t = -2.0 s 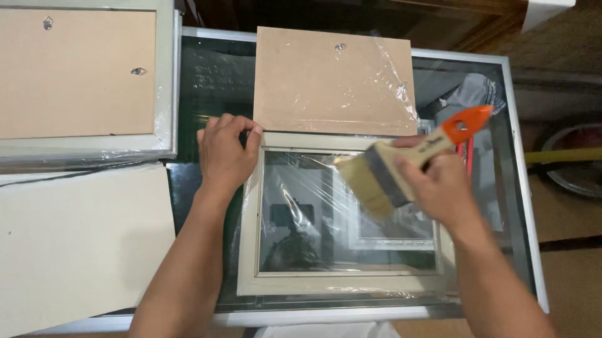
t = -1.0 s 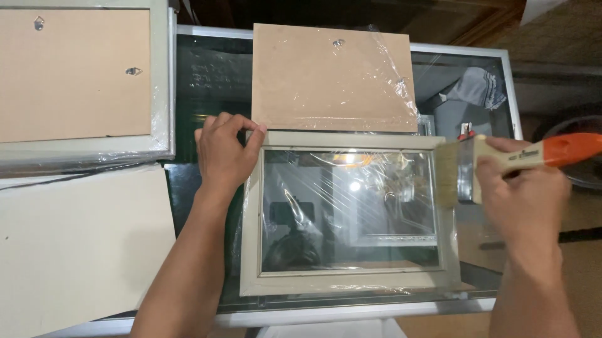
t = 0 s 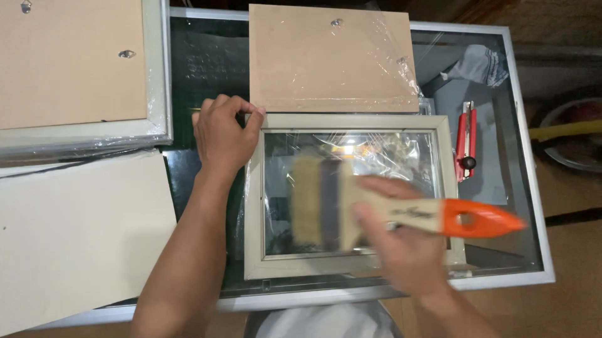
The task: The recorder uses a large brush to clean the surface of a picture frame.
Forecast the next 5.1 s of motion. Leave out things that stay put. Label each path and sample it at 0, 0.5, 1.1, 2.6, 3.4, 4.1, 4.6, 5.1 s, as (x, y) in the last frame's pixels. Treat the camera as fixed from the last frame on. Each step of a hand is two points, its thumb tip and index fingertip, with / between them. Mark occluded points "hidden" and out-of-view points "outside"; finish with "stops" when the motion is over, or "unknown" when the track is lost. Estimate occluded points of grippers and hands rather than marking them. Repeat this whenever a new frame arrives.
wide paintbrush with orange-tipped handle: (381, 210) (490, 216) (479, 237) (362, 230) (349, 140) (463, 139) (457, 172) (309, 250)
left hand: (258, 112)/(252, 120) (258, 114)/(252, 121) (272, 120)/(256, 121) (257, 108)/(251, 118) (244, 104)/(247, 100) (262, 109)/(256, 114) (262, 110)/(253, 120) (260, 110)/(252, 120)
right hand: (361, 213)/(367, 183) (486, 218)/(490, 209) (465, 246)/(446, 226) (359, 239)/(332, 215) (329, 147)/(325, 116) (441, 138)/(446, 115) (442, 172)/(439, 148) (287, 251)/(282, 220)

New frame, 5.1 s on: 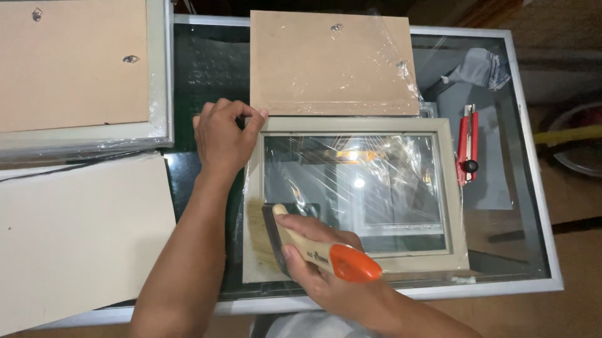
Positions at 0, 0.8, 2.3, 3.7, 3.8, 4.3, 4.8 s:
wide paintbrush with orange-tipped handle: (309, 249) (305, 210) (507, 122) (409, 157) (409, 116) (412, 191) (381, 179)
left hand: (263, 115)/(255, 124) (263, 113)/(253, 123) (261, 112)/(252, 124) (409, 180)/(399, 160) (410, 136)/(395, 124) (401, 212)/(409, 194) (371, 207)/(370, 196)
right hand: (287, 251)/(282, 220) (288, 219)/(281, 185) (491, 125)/(495, 102) (413, 122)/(413, 120) (419, 131)/(413, 122) (415, 130)/(411, 124) (417, 125)/(414, 119)

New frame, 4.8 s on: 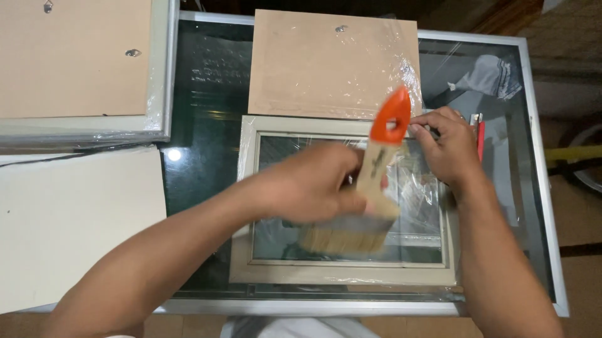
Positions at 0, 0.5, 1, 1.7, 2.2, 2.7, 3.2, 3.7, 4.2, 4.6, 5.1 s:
wide paintbrush with orange-tipped handle: (370, 183) (355, 84) (321, 165) (294, 159) (270, 185) (260, 73) (399, 134) (347, 145) (227, 143) (410, 165) (223, 182)
left hand: (357, 211)/(358, 200) (356, 111)/(348, 93) (324, 179)/(320, 164) (294, 173)/(306, 157) (270, 210)/(257, 201) (280, 84)/(273, 53) (414, 142)/(409, 125) (362, 153)/(360, 137) (251, 156)/(244, 139) (424, 176)/(420, 159) (236, 197)/(240, 180)
right hand: (417, 130)/(413, 124) (410, 129)/(407, 126) (410, 131)/(407, 128) (416, 131)/(412, 126) (416, 131)/(412, 123) (425, 117)/(413, 111) (484, 113)/(416, 97) (417, 119)/(408, 118) (426, 112)/(413, 113) (461, 113)/(420, 104) (437, 109)/(415, 106)

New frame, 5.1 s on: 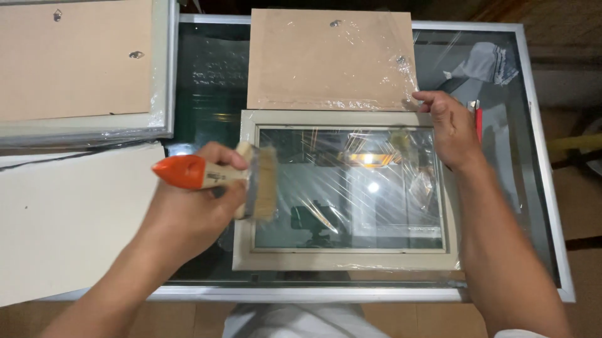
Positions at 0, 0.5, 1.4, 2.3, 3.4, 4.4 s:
wide paintbrush with orange-tipped handle: (226, 177) (411, 214) (273, 207) (318, 77) (368, 207) (405, 64)
left hand: (238, 190)/(242, 174) (423, 228)/(424, 210) (273, 223)/(286, 211) (330, 92)/(330, 86) (373, 230)/(374, 212) (408, 78)/(416, 67)
right hand: (437, 100)/(416, 98) (437, 98)/(418, 95) (432, 101)/(417, 98) (432, 103)/(417, 101) (441, 101)/(412, 98) (461, 97)/(424, 88)

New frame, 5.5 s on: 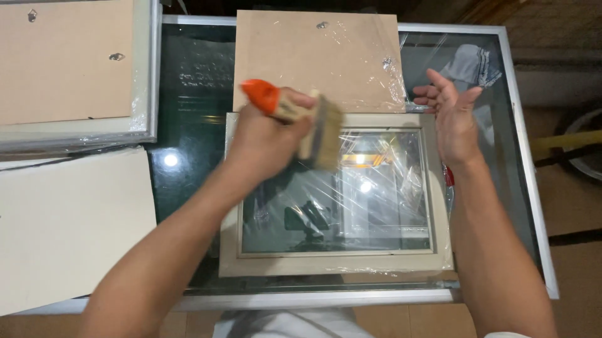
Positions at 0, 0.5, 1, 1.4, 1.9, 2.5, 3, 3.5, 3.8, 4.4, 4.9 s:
wide paintbrush with orange-tipped handle: (296, 117) (315, 182) (419, 135) (345, 262) (417, 180) (434, 178) (467, 165) (382, 258) (390, 155) (299, 235) (326, 173)
left hand: (306, 123)/(312, 108) (328, 201)/(320, 184) (252, 112)/(247, 99) (237, 119)/(235, 120) (245, 117)/(239, 121) (245, 115)/(239, 120) (244, 119)/(238, 122) (244, 116)/(239, 121) (246, 115)/(241, 120) (248, 121)/(243, 122) (251, 122)/(242, 123)
right hand: (482, 94)/(426, 72) (387, 193)/(381, 132) (402, 144)/(405, 128) (351, 275)/(332, 268) (407, 189)/(396, 170) (435, 189)/(420, 173) (445, 165)/(445, 129) (371, 279)/(355, 255) (390, 181)/(394, 150) (317, 278)/(302, 243) (338, 213)/(332, 176)

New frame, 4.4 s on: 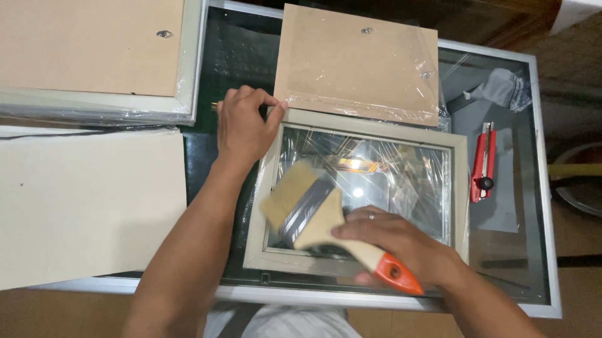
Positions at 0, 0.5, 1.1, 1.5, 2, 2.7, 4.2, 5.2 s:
wide paintbrush with orange-tipped handle: (334, 230) (360, 171) (535, 212) (358, 202) (540, 163) (515, 170) (427, 166) (519, 176)
right hand: (351, 274)/(335, 238) (369, 212)/(367, 175) (554, 210)/(548, 206) (365, 221)/(359, 200) (571, 165)/(575, 166) (542, 165)/(534, 160) (445, 160)/(438, 149) (553, 162)/(543, 159)

